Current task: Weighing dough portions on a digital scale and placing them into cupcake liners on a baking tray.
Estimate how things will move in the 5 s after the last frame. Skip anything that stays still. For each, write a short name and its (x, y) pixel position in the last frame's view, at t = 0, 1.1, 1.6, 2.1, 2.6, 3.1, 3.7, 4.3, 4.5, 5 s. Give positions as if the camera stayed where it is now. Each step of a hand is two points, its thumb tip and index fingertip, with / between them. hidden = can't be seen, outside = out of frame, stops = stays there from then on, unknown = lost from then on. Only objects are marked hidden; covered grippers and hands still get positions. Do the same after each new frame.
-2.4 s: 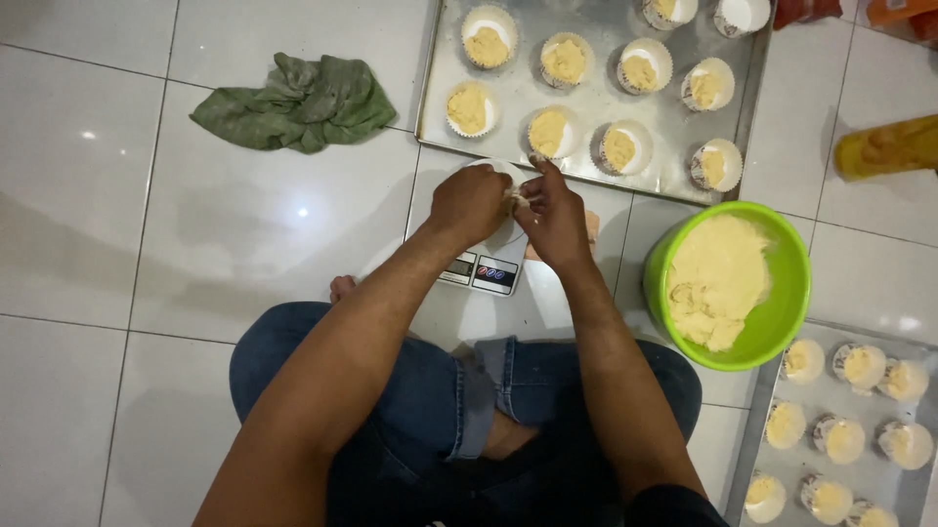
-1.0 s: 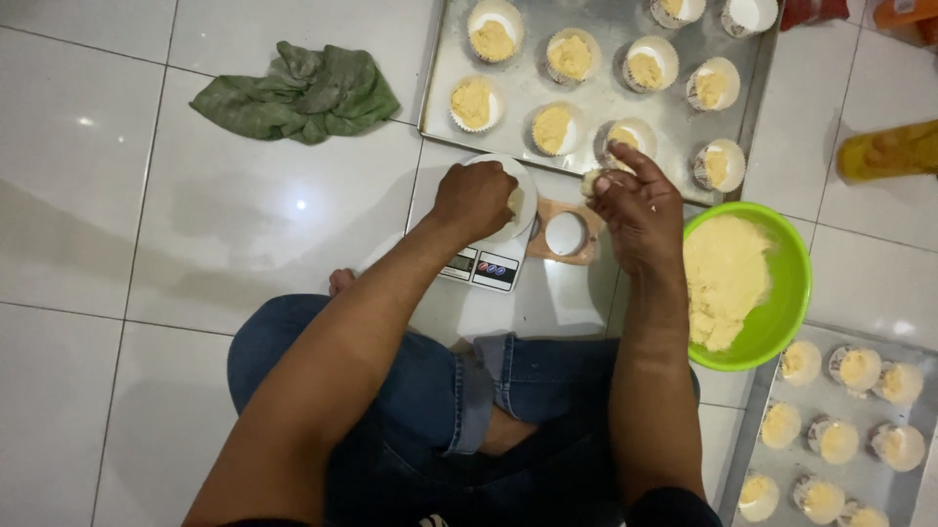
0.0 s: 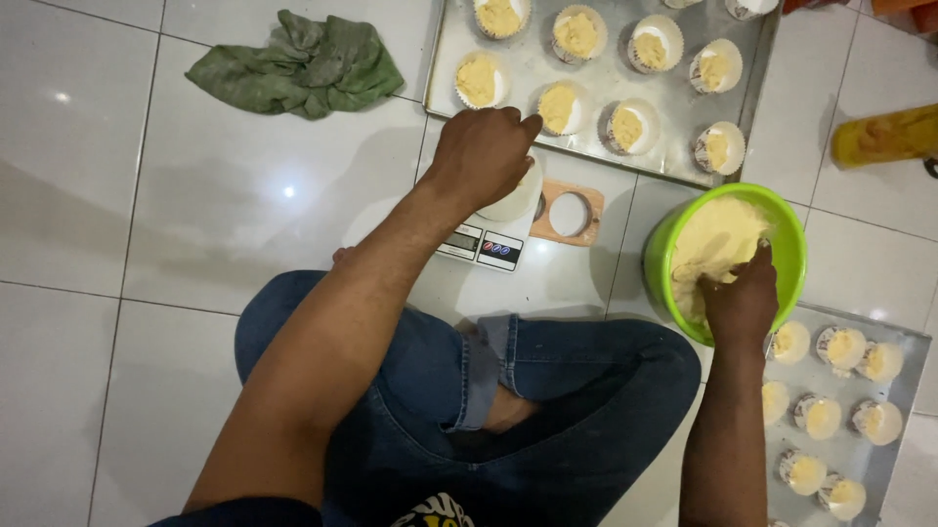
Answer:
portion of yellow dough: (530, 174) (530, 174) (526, 175) (529, 167) (503, 173) stops
left hand: (518, 156)/(521, 130) (504, 154)/(508, 150) (502, 161)/(509, 165) (509, 167)/(509, 175) (509, 168)/(507, 174) (491, 172)/(505, 141) (494, 160)/(491, 170) (482, 136)/(483, 138) (482, 138)/(484, 141) (481, 143)/(487, 158)
right hand: (705, 282)/(766, 244) (738, 244)/(753, 212) (532, 191)/(541, 156) (541, 177)/(558, 138) (614, 156)/(628, 121) (727, 258)/(768, 219) (696, 268)/(750, 227) (780, 276)/(808, 246) (741, 245)/(763, 207) (596, 220)/(613, 187)

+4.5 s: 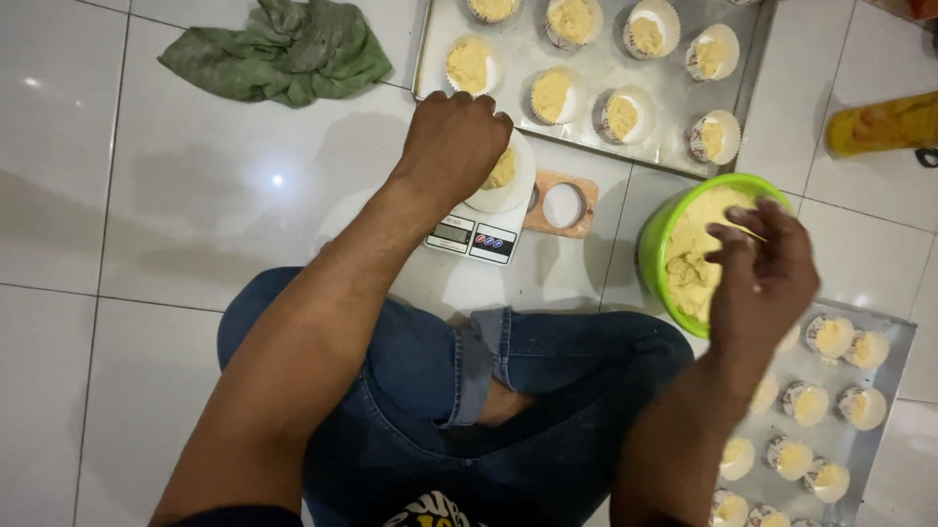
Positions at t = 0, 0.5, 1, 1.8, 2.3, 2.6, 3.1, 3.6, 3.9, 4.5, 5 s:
left hand: (478, 136)/(480, 138) (477, 141)/(483, 156) (493, 172)/(494, 183) (517, 151)/(516, 159) (523, 159)/(529, 164) (525, 185)/(526, 169) (516, 183)/(519, 173) (519, 188)/(525, 178) (514, 192)/(516, 179) (511, 152)/(519, 133) (508, 166)/(524, 116)
right hand: (741, 240)/(763, 200) (593, 217)/(610, 184) (549, 196)/(548, 137) (550, 185)/(571, 121) (522, 184)/(603, 111) (522, 175)/(601, 108) (506, 193)/(576, 117) (505, 184)/(576, 117) (499, 188)/(574, 114) (531, 191)/(543, 150) (531, 166)/(527, 144)

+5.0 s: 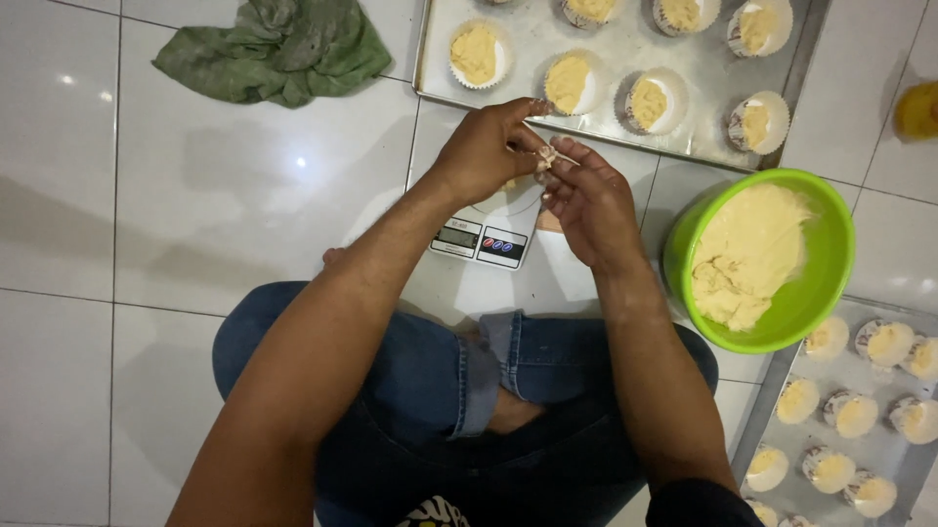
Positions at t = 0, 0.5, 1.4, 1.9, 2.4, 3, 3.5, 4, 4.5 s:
left hand: (536, 168)/(553, 116) (533, 156)/(552, 111) (555, 171)/(556, 101) (486, 135)/(501, 118) (533, 181)/(568, 123) (531, 164)/(578, 117) (514, 151)/(517, 148) (500, 186)/(503, 173) (474, 280)/(486, 257)
right hand: (560, 168)/(556, 144) (553, 178)/(557, 143) (590, 160)/(590, 138) (550, 206)/(566, 153) (569, 218)/(601, 142) (623, 205)/(653, 147) (627, 201)/(657, 147) (613, 194)/(652, 136) (507, 204)/(544, 121)

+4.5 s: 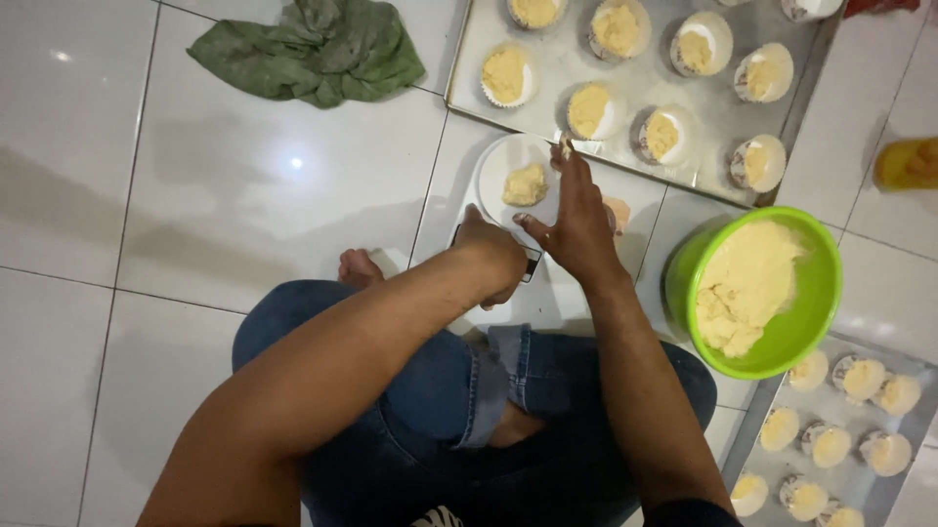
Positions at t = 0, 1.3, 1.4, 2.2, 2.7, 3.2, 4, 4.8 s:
portion of yellow dough: (525, 184) (529, 201) (531, 201) (714, 135) outside outside outside outside
left hand: (481, 292)/(492, 269) (491, 300)/(498, 277) (490, 303)/(497, 277) (499, 298)/(492, 276) (515, 259)/(506, 260) (525, 253)/(508, 255) (530, 249)/(512, 246) (510, 262)/(519, 230)
right hand: (517, 220)/(558, 142) (560, 199)/(619, 120) (562, 200)/(623, 120) (780, 140)/(868, 24) outside outside outside (802, 478)/(836, 471)

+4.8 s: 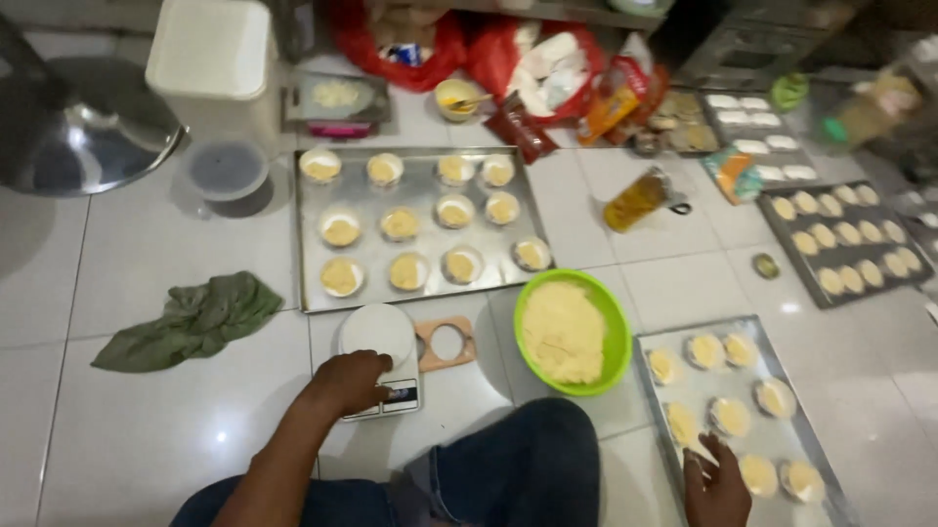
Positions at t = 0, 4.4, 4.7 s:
metal tray of dough-filled cupcake liners: (733, 422) (767, 466) (797, 432)
left hand: (383, 394)/(384, 369) (701, 331)/(704, 340) (735, 325)/(740, 332)
right hand: (689, 462)/(706, 443) outside (808, 520)/(775, 503)

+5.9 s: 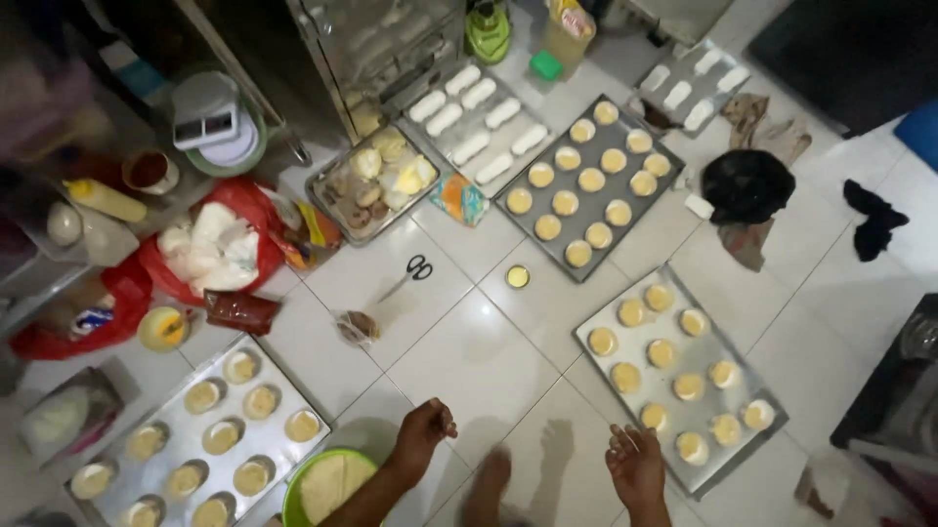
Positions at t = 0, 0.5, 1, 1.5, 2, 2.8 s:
left hand: (436, 405)/(443, 422) (467, 330)/(480, 344) (479, 248)/(478, 246) (535, 203)/(541, 206) (579, 139)/(585, 146) (572, 141)/(579, 148)
right hand: (651, 429)/(630, 430) (647, 317)/(621, 317) (651, 204)/(627, 207) (655, 117)/(633, 124) (676, 43)/(654, 60) (677, 49)/(672, 41)

